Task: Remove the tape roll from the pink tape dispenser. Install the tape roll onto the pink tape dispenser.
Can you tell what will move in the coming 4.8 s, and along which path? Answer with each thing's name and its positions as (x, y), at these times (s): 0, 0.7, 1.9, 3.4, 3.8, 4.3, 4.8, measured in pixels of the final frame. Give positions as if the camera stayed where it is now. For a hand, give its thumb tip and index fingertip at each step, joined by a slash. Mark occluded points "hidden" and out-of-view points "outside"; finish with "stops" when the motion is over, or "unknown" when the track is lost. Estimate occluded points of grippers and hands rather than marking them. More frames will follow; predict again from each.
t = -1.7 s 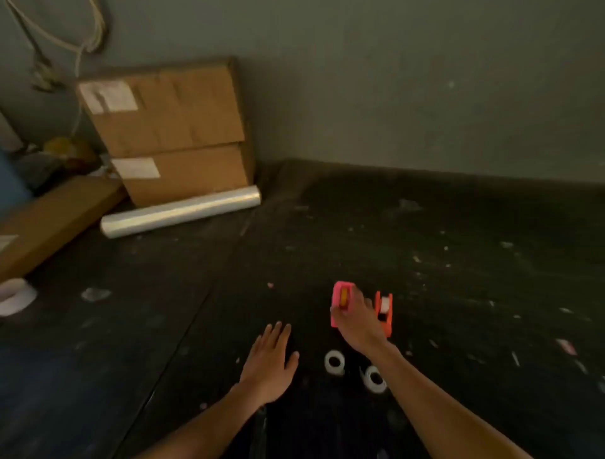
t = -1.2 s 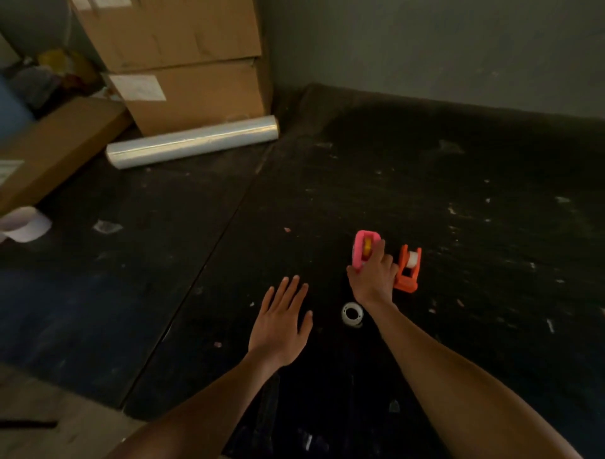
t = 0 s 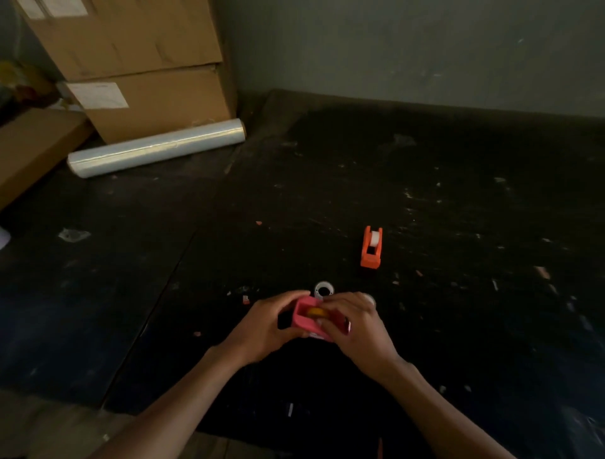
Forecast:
pink tape dispenser: (317, 318) (291, 313) (313, 308) (313, 308) (313, 308) (313, 308) (289, 313)
yellow tape roll: (317, 312) (327, 307) (350, 335) stops
clear tape roll: (369, 300) (369, 300) (364, 305) (334, 266) (335, 263) (338, 270) (305, 301)
clear plastic tape spindle: hidden (325, 308) (306, 306) (328, 268) (330, 265) (334, 272) (302, 303)
left hand: (308, 329)/(313, 291) (278, 327)/(271, 279) (310, 307)/(307, 293) (326, 276)/(325, 259) (328, 274)/(328, 253) (320, 285)/(325, 260) (285, 323)/(287, 287)
right hand: (319, 321)/(313, 304) (326, 310)/(327, 304) (357, 319)/(356, 315) (348, 271)/(339, 259) (346, 271)/(338, 259) (335, 274)/(337, 263) (307, 309)/(297, 295)

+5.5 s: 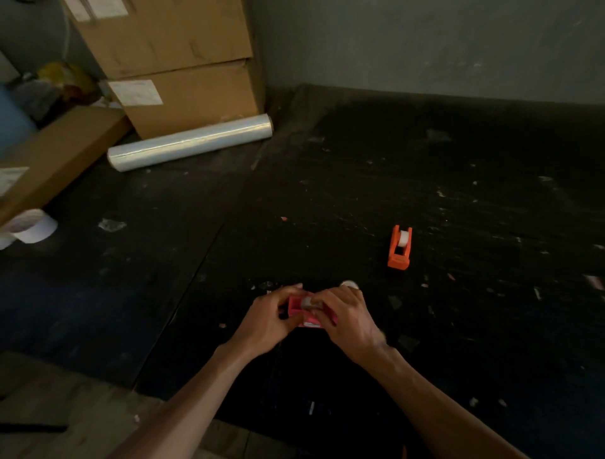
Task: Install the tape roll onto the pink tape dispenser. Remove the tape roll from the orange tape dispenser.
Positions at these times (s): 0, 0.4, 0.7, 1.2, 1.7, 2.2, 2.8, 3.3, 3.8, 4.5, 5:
pink tape dispenser: (310, 312) (313, 312) (314, 314) (320, 314) (320, 314) (315, 312) (350, 236) (356, 234) (359, 240) stops
orange tape dispenser: (400, 248) (400, 248) (400, 248) (400, 248) (400, 248) (400, 248) (400, 248) (400, 248) (398, 239) (354, 304) (338, 324)
orange dispenser side cover: (393, 246) (393, 246) (393, 246) (393, 246) (393, 246) (393, 246) (393, 246) (393, 246) (392, 238) (345, 295) (324, 322)
clear tape roll: (309, 303) (312, 304) (312, 305) (316, 307) (316, 307) (315, 307) (358, 230) (359, 229) (360, 234) stops
white tape roll: (404, 238) (404, 238) (404, 238) (404, 238) (404, 238) (404, 238) (404, 238) (404, 238) (404, 237) (355, 293) (338, 309)
left hand: (310, 314)/(308, 287) (310, 310)/(311, 291) (312, 309)/(315, 297) (311, 309)/(314, 298) (312, 310)/(313, 299) (283, 297)/(282, 273) (287, 294)/(285, 272) (287, 294)/(285, 272) (288, 294)/(285, 272) (350, 287)/(346, 267) (324, 306)/(321, 287)
right hand: (313, 310)/(307, 300) (313, 307)/(311, 293) (317, 301)/(317, 298) (341, 301)/(339, 298) (348, 305)/(346, 298) (316, 323)/(311, 282) (340, 242)/(366, 214) (341, 232)/(377, 220) (385, 250)/(413, 238) (347, 309)/(348, 273) (345, 316)/(341, 284)

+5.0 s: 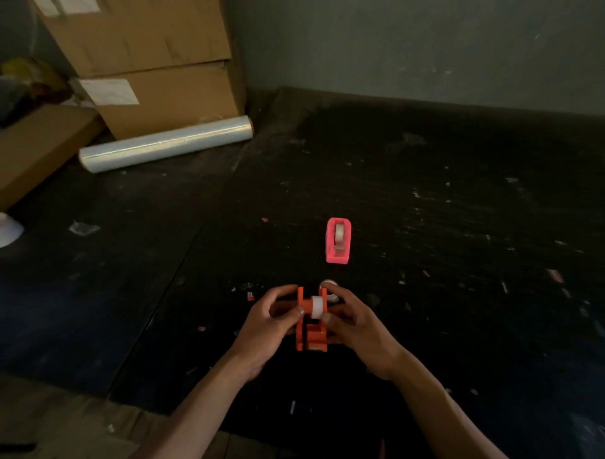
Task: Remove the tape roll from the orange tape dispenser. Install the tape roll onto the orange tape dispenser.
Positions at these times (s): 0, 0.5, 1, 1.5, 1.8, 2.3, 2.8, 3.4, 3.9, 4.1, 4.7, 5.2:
orange tape dispenser: (317, 322) (330, 316) (318, 322) (367, 292) (381, 290) (362, 297) (339, 303) (338, 293) (338, 290) (338, 287) (334, 295) (336, 289)
orange dispenser side cover: (301, 319) (263, 316) (262, 315) (259, 313) (259, 313) (259, 313) (259, 313) (259, 313) (259, 313) (259, 313) (259, 313) (257, 319)
clear tape roll: (330, 289) (330, 289) (330, 289) (330, 289) (330, 289) (330, 297) (324, 295) (324, 276) (325, 276) (327, 275) (332, 277) (339, 271)
white tape roll: (317, 307) (328, 299) (307, 309) (297, 335) stops
left hand: (303, 305)/(301, 286) (275, 321)/(265, 296) (309, 296)/(311, 292) (303, 338)/(308, 318) (323, 314)/(320, 278) (335, 307)/(334, 283) (337, 303)/(332, 253) (334, 286)/(342, 244) (332, 277)/(327, 244) (331, 268)/(328, 258) (330, 287)/(338, 262) (263, 326)/(269, 287)
right hand: (325, 314)/(320, 283) (337, 307)/(337, 284) (324, 314)/(322, 290) (376, 284)/(377, 269) (390, 283)/(392, 270) (366, 290)/(369, 270) (343, 296)/(341, 277) (343, 284)/(339, 270) (344, 284)/(339, 262) (346, 281)/(339, 260) (341, 282)/(332, 267) (345, 280)/(340, 265)

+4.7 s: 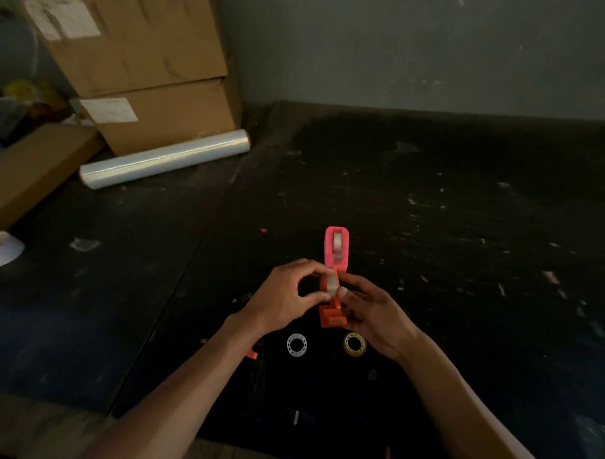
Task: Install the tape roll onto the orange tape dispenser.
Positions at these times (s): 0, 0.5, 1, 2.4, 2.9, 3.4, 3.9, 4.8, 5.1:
orange tape dispenser: (334, 303) (336, 297) (325, 298) (330, 288) (327, 299) (327, 301) (330, 301) (328, 301) (320, 300)
orange dispenser side cover: (251, 354) (258, 329) (297, 289) (318, 282) (322, 306) (324, 308) (328, 307) (326, 308) (317, 306)
clear tape roll: (331, 285) (338, 279) (326, 279) (330, 277) (322, 292) stops
left hand: (330, 296)/(336, 270) (265, 336)/(270, 297) (305, 290)/(301, 257) (329, 291)/(316, 263) (320, 303)/(321, 287) (318, 303)/(320, 285) (317, 305)/(319, 286) (286, 298)/(295, 267) (281, 296)/(281, 275)
right hand: (340, 290)/(331, 275) (344, 288)/(339, 273) (334, 287)/(328, 271) (324, 310)/(330, 271) (326, 295)/(324, 280) (327, 290)/(326, 288) (360, 287)/(355, 284) (342, 286)/(342, 270) (321, 312)/(320, 275)

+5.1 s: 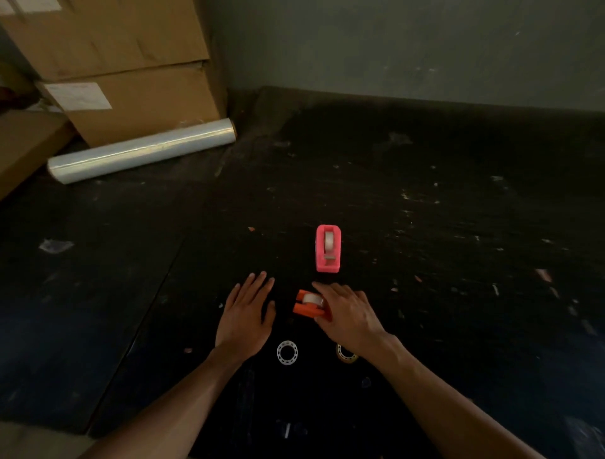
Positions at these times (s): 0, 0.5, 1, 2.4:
orange tape dispenser: (312, 305) (364, 236) (364, 248) (366, 251)
orange dispenser side cover: (308, 311) (358, 235) (360, 246) (360, 250)
yellow tape roll: (347, 353) (347, 353) (347, 353) (284, 258)
clear tape roll: (313, 300) (371, 227) (369, 240) (369, 242)
white tape roll: (287, 353) (287, 353) (287, 353) (254, 258)
left hand: (271, 301)/(271, 278) (272, 297)/(271, 274) (273, 297)/(271, 274) (255, 265)/(252, 248)
right hand: (313, 317)/(312, 278) (353, 234)/(379, 216) (354, 241)/(388, 231) (279, 262)/(279, 242)

